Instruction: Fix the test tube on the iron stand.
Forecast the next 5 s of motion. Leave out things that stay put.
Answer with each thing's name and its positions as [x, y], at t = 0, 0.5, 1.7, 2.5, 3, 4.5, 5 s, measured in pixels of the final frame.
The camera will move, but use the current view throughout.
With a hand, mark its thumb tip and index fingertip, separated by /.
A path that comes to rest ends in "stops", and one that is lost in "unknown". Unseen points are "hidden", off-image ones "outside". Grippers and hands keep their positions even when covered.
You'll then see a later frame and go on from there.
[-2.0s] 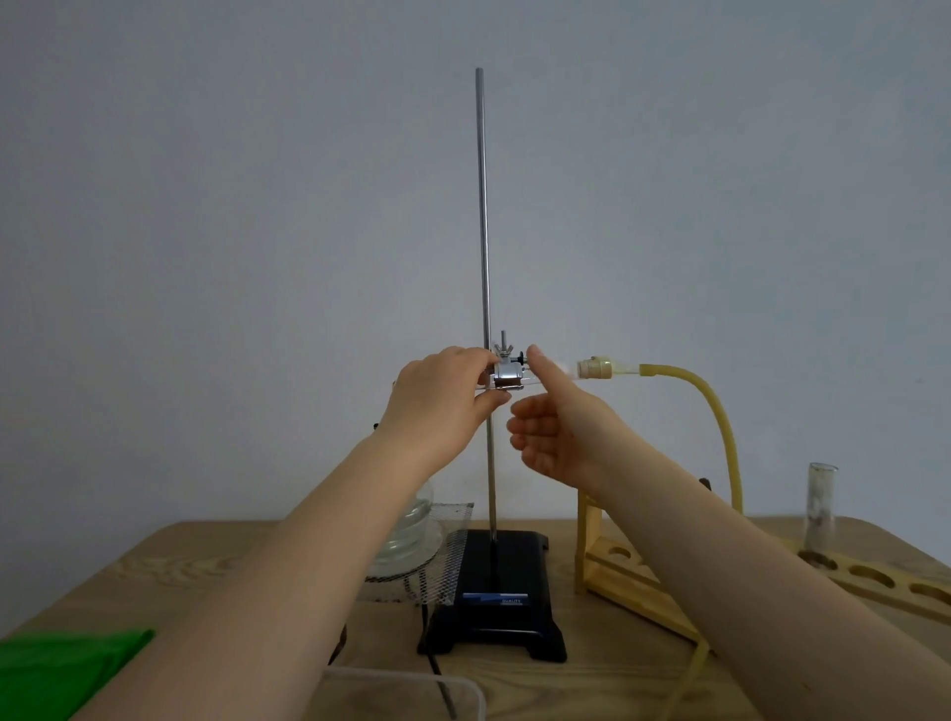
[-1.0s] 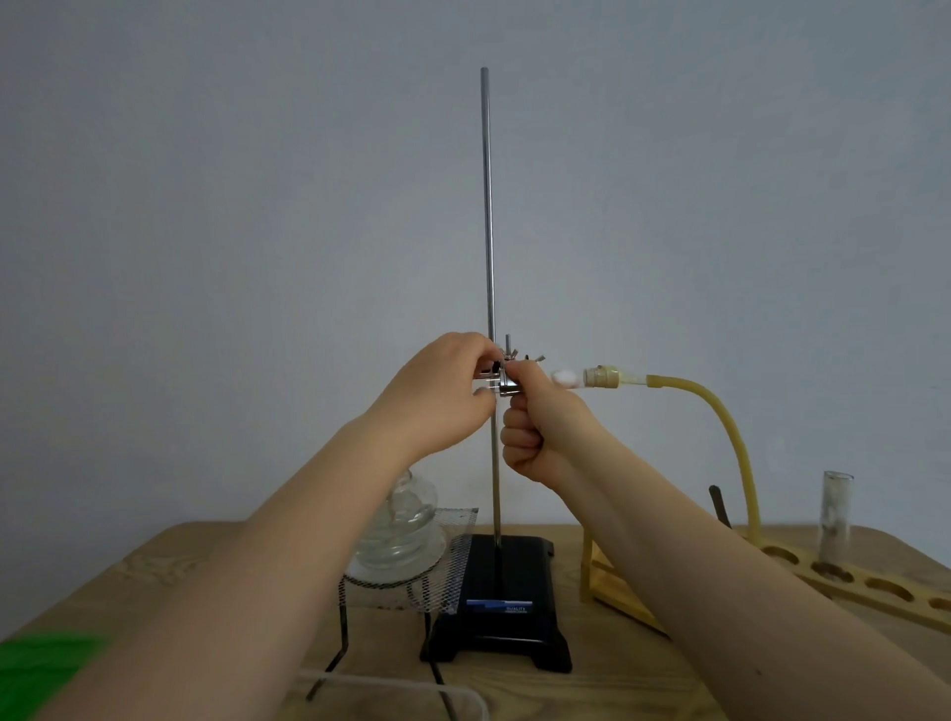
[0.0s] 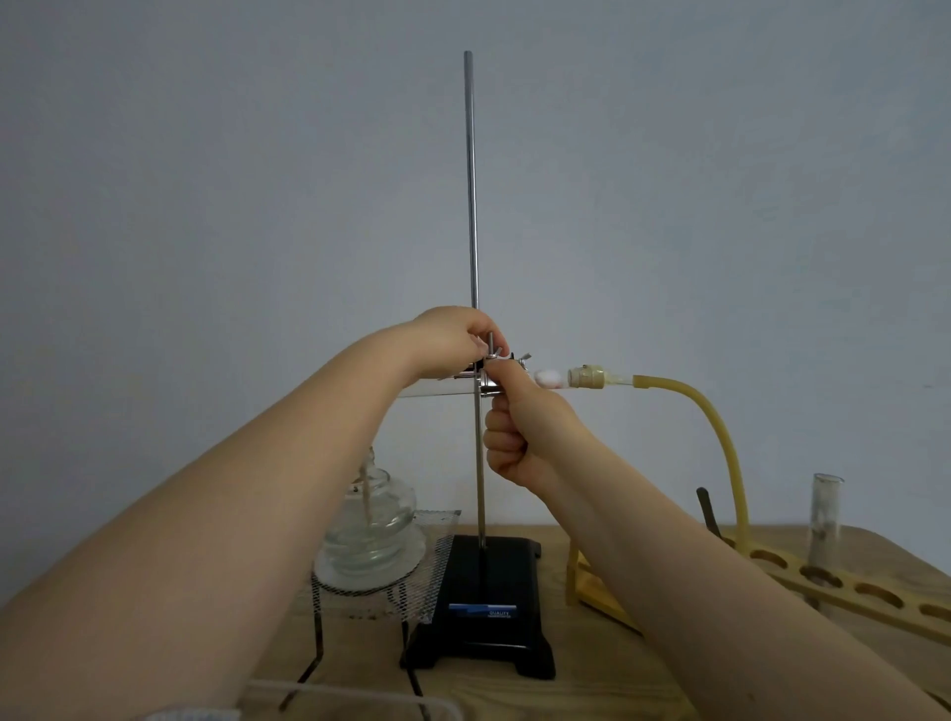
left hand: [476, 344]/[508, 358] [471, 326]/[478, 339] [488, 348]/[499, 352] [467, 347]/[450, 380] [469, 375]/[468, 377] [497, 390]/[501, 361] [492, 389]/[495, 362]
right hand: [482, 375]/[514, 400] [481, 375]/[519, 405] [480, 370]/[507, 403] [484, 361]/[514, 411] [544, 361]/[529, 396] [536, 363]/[521, 393] [531, 361]/[515, 391]

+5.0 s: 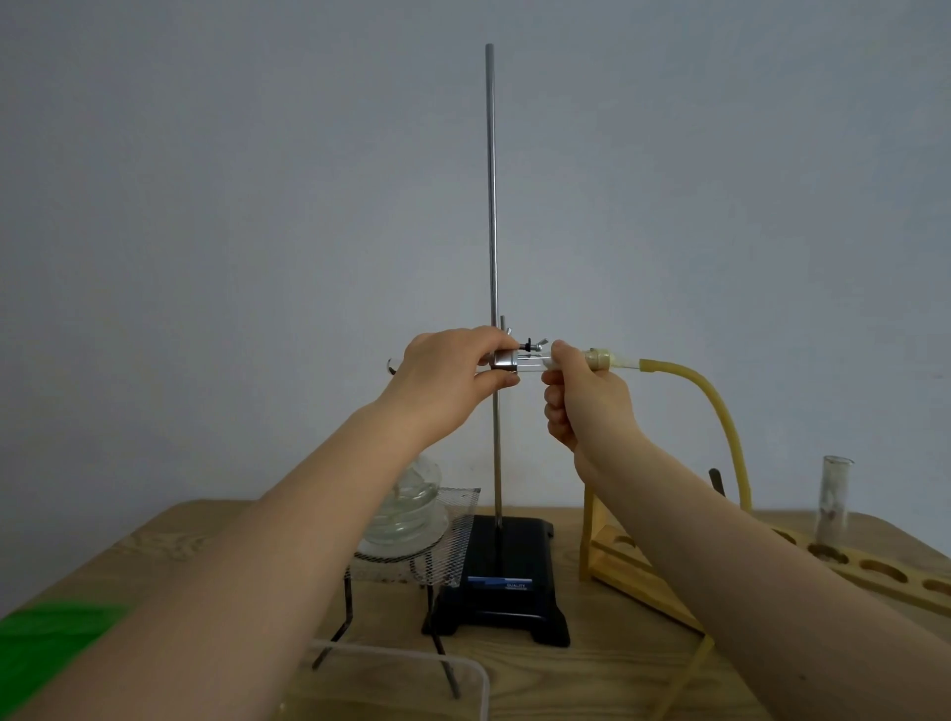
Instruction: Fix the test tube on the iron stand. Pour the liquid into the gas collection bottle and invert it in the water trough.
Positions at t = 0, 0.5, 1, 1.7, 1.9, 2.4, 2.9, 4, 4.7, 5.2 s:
glass beaker: hidden hidden hidden hidden hidden [210, 654] [210, 654] [206, 639] [213, 634] [200, 610]
left hand: [516, 371]/[519, 345] [517, 371]/[518, 345] [518, 370]/[518, 342] [486, 364]/[493, 328] [450, 368]/[462, 333] [360, 439]/[385, 401] [213, 534]/[247, 492] outside/[175, 682] outside/[159, 686] outside/[160, 688]
right hand: [553, 345]/[538, 372] [553, 347]/[542, 377] [556, 343]/[541, 380] [541, 355]/[536, 398] [529, 377]/[533, 414] [461, 444]/[470, 471] [310, 533]/[341, 551] [184, 667]/[258, 567] [182, 673]/[239, 556] [204, 661]/[204, 552]

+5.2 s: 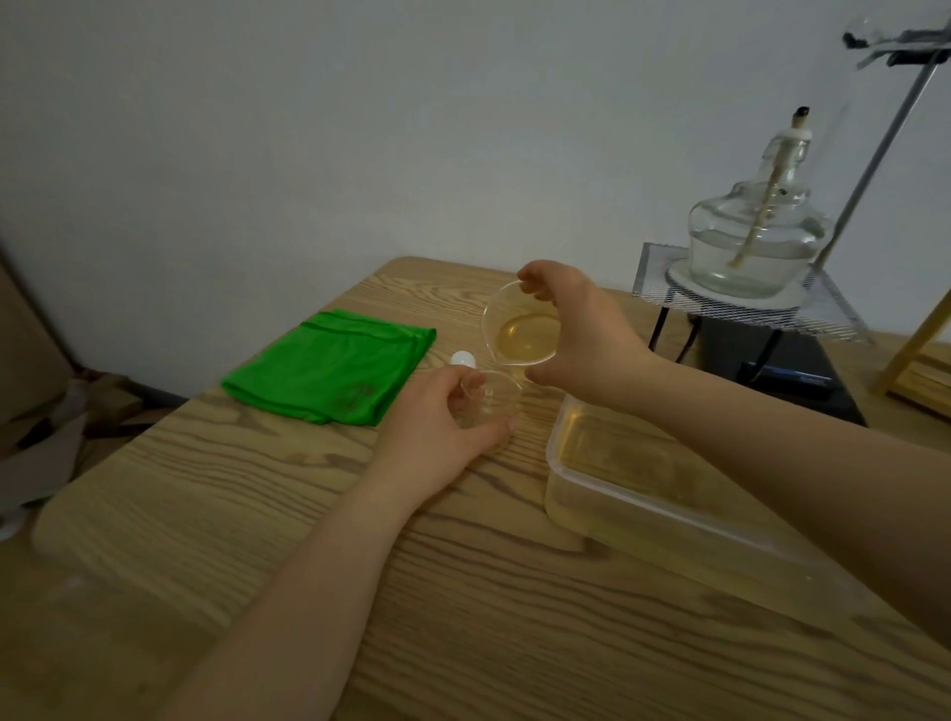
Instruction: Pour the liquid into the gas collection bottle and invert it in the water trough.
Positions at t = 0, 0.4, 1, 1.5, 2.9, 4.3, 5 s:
glass beaker: [526, 326] [522, 327] [524, 313] [526, 301] [516, 307] [523, 326] [527, 358]
right hand: [528, 370]/[519, 274] [526, 370]/[511, 275] [545, 346]/[511, 256] [544, 335]/[514, 245] [548, 333]/[503, 247] [518, 360]/[522, 260] [505, 370]/[548, 289]

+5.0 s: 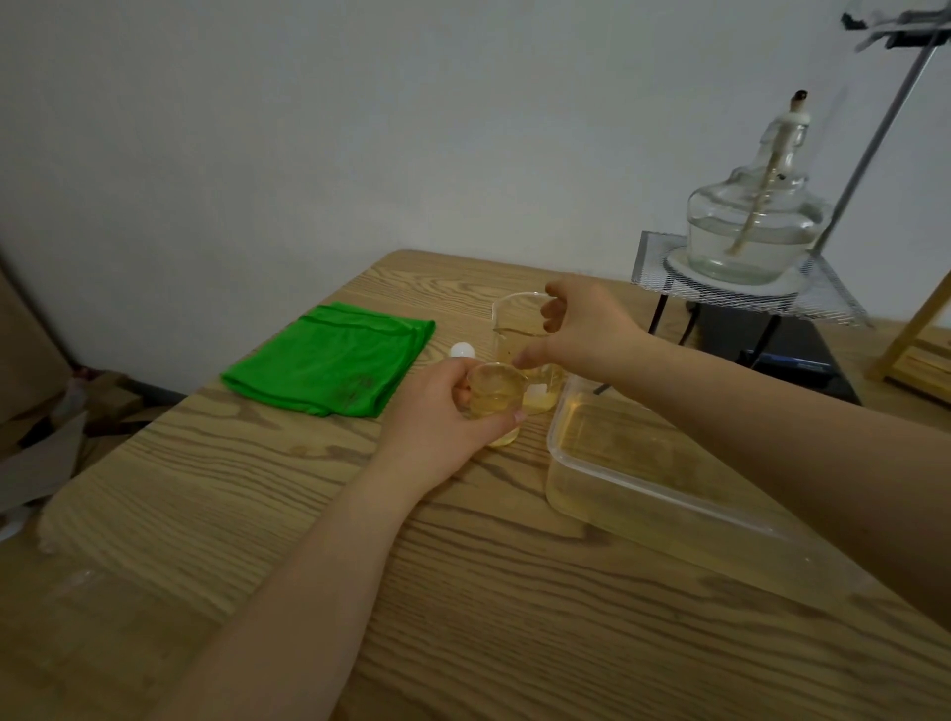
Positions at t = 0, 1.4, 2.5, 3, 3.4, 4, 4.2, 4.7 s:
glass beaker: [528, 348] [555, 338] stops
small glass gas collection bottle: [493, 401] [510, 357] [673, 400] [668, 409] [666, 408] [665, 398] [657, 394] [652, 392]
left hand: [527, 413]/[503, 380] [543, 370]/[518, 332] [722, 420]/[685, 365] [711, 430]/[684, 380] [710, 426]/[678, 376] [706, 417]/[675, 370] [699, 409]/[668, 361] [692, 411]/[661, 366]
right hand: [506, 361]/[548, 280] [612, 358]/[593, 327] [707, 494]/[674, 466] [698, 504]/[667, 475] [683, 481]/[660, 463] [684, 477]/[641, 462] [670, 482]/[635, 467] [660, 480]/[653, 467]

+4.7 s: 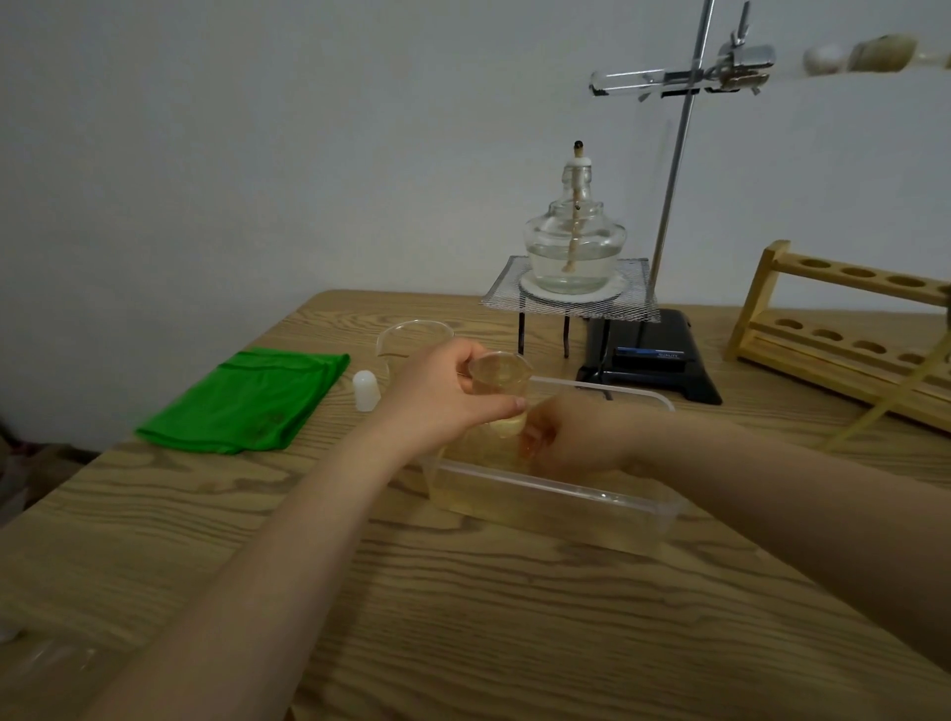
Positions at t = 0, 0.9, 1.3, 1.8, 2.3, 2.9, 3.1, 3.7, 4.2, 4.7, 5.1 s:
small glass gas collection bottle: [499, 392] [508, 400] [512, 408] [514, 415] [512, 418] [507, 415] [507, 416] [507, 415] [510, 416] [532, 409] [535, 388]
square glass cover plate: hidden [590, 417] [576, 394] [550, 396] [524, 398] [511, 395] [510, 395] [507, 393] [509, 394] [509, 397] [537, 425]
left hand: [530, 404]/[507, 370] [539, 413]/[513, 366] [541, 420]/[515, 372] [545, 432]/[519, 384] [547, 437]/[517, 384] [539, 437]/[507, 378] [539, 435]/[498, 373] [539, 433]/[492, 364] [541, 438]/[498, 359] [536, 424]/[498, 344] [492, 354]/[504, 348]
right hand: [524, 467]/[521, 457] [601, 396]/[577, 397] [588, 382]/[571, 375] [563, 386]/[558, 383] [533, 385]/[542, 389] [521, 382]/[527, 391] [521, 385]/[523, 393] [500, 394]/[505, 408] [498, 397]/[501, 407] [495, 402]/[521, 390] [536, 441]/[514, 354]

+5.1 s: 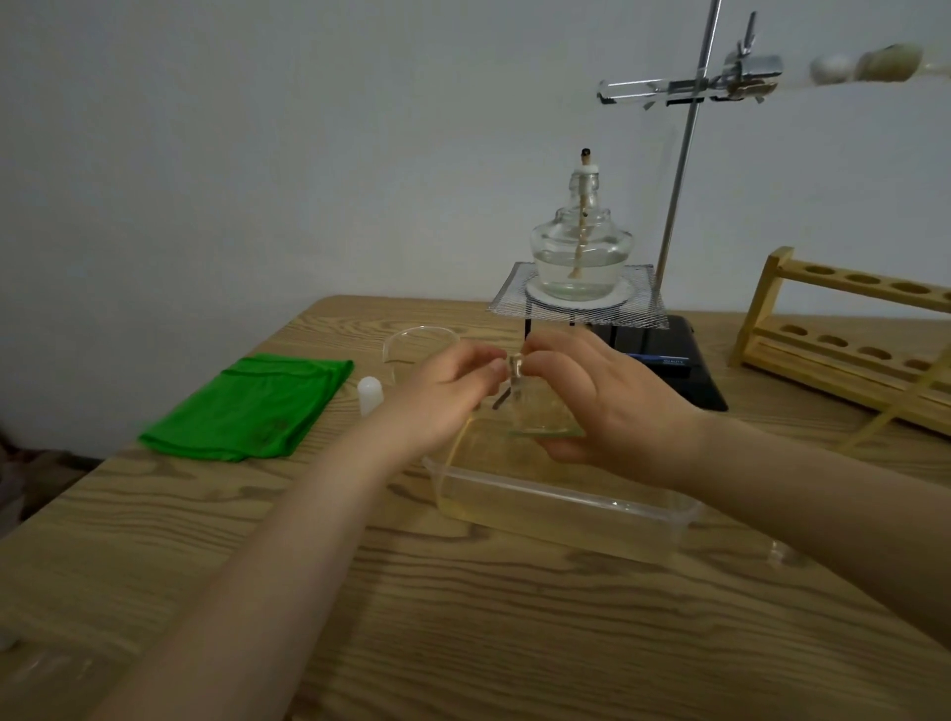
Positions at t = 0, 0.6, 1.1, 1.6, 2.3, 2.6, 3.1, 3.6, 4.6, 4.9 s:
small glass gas collection bottle: [544, 395] [543, 395] [542, 399] [547, 397] [546, 396] [550, 400] [554, 422] [547, 441] [553, 454] [553, 455]
square glass cover plate: [545, 433] [541, 438] [541, 442] [548, 440] [546, 442] [549, 446] [552, 467] hidden hidden hidden
left hand: [500, 361]/[512, 355] [530, 334]/[535, 393] [542, 349]/[535, 390] [546, 340]/[542, 379] [545, 350]/[543, 381] [554, 356]/[553, 380] [556, 385]/[556, 400] [548, 407]/[556, 424] [541, 428]/[546, 437] [545, 431]/[548, 436]
right hand: [544, 448]/[522, 361] [538, 435]/[522, 359] [546, 446]/[517, 344] [549, 460]/[530, 333] [571, 453]/[576, 384] [556, 374]/[569, 399] [550, 395]/[567, 414] [545, 419]/[568, 437] [541, 434]/[551, 441] [547, 442]/[556, 459]

